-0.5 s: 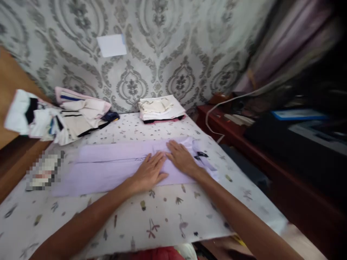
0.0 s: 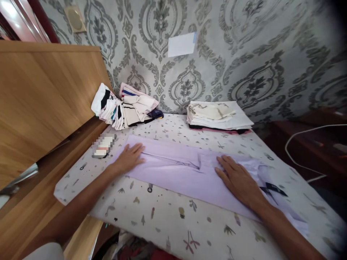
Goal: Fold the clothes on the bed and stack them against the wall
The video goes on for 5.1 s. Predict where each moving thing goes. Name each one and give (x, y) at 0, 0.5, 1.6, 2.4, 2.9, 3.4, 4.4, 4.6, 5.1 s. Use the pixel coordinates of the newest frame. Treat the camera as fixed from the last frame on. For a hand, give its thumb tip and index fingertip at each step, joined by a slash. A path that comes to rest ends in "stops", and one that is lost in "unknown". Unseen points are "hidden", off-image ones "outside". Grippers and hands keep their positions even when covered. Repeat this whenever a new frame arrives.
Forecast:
lavender shirt: (187, 172) (184, 170) (194, 172) (204, 174) (208, 175) (202, 173) stops
left hand: (144, 159)/(145, 148) (125, 141)/(123, 139) unknown
right hand: (217, 170)/(215, 158) (198, 166)/(195, 161) (120, 162)/(121, 163) (160, 182)/(168, 184) (160, 181)/(167, 185) (161, 182)/(167, 185) (172, 174)/(170, 171) (167, 168)/(166, 161) (177, 144)/(173, 142)

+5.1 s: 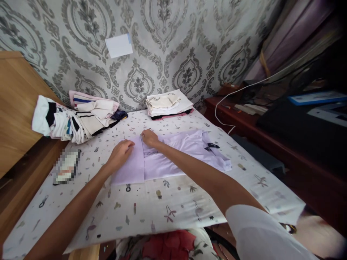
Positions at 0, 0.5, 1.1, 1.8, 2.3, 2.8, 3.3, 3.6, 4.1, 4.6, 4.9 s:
left hand: (133, 147)/(135, 147) (134, 141)/(135, 142) (134, 142)/(136, 143) (134, 141)/(132, 144) (132, 144)/(131, 147) (131, 142)/(130, 145) (129, 138)/(128, 141) (134, 137)/(135, 142) (135, 153)/(135, 144) (129, 144)/(131, 139) (122, 139)/(124, 141)
right hand: (144, 137)/(140, 137) (141, 136)/(137, 137) (139, 139)/(138, 138) (138, 145)/(137, 142) (137, 143)/(136, 141) (132, 145)/(133, 145) (132, 148)/(134, 146) (138, 144)/(137, 146) (137, 140)/(139, 142) (133, 143)/(129, 140) (134, 149)/(135, 142)

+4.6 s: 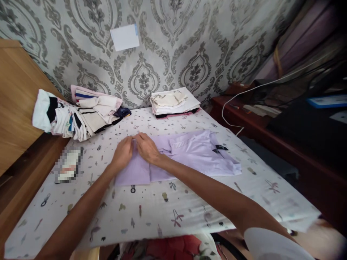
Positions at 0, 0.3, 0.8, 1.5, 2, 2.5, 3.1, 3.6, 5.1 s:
lavender shirt: (176, 155) (177, 155) (175, 155) (177, 157) (194, 156) (193, 155) (193, 156) (201, 155) (216, 154)
left hand: (134, 144)/(136, 138) (126, 138)/(128, 140) (128, 145)/(126, 138) (136, 150)/(134, 146) (167, 147)/(165, 141) (171, 156)/(166, 143) (163, 160)/(157, 146) (179, 146)/(172, 138) (225, 158)/(217, 145)
right hand: (139, 143)/(134, 139) (139, 149)/(140, 141) (141, 146)/(141, 140) (150, 154)/(147, 151) (169, 149)/(164, 142) (177, 154)/(174, 140) (168, 149)/(166, 141) (187, 137)/(178, 135) (205, 135)/(196, 131)

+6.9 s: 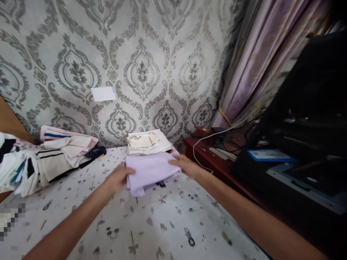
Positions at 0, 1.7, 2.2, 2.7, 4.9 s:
lavender shirt: (152, 170) (145, 136) stops
white shirt: (3, 138) outside (11, 127) (122, 226) (123, 147)
left hand: (137, 172)/(138, 162) outside (23, 103)/(23, 106) outside (49, 162)/(50, 158)

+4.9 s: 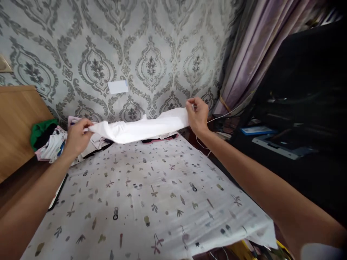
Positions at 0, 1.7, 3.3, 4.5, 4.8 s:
white shirt: (142, 128) (145, 192) (155, 178) (152, 185) (151, 186)
left hand: (97, 135)/(96, 133) (74, 219)/(83, 215) (149, 123)/(149, 120) (112, 156)/(114, 154) (120, 159)/(119, 155)
right hand: (185, 103)/(183, 106) (197, 224)/(197, 231) (184, 145)/(183, 144) (157, 143)/(156, 141) (157, 148)/(157, 146)

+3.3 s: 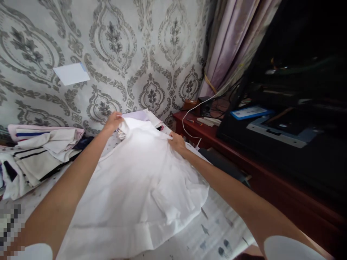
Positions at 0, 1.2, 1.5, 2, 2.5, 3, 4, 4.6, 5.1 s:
white shirt: (138, 188) (136, 196) (135, 196) (133, 195) (139, 194) (133, 196) (128, 192) (126, 206) (130, 206)
left hand: (122, 120)/(121, 116) (79, 171)/(83, 166) (93, 172)/(93, 164) (75, 177)/(80, 169) (109, 169)/(109, 160) (78, 177)/(79, 169) (93, 192)/(97, 183) outside unknown
right hand: (169, 140)/(167, 138) (138, 142)/(138, 139) (138, 148)/(138, 146) (130, 123)/(130, 121) (135, 139)/(128, 132) (134, 155)/(128, 152) (157, 163)/(156, 162) (215, 246)/(216, 247) (203, 193)/(203, 191)

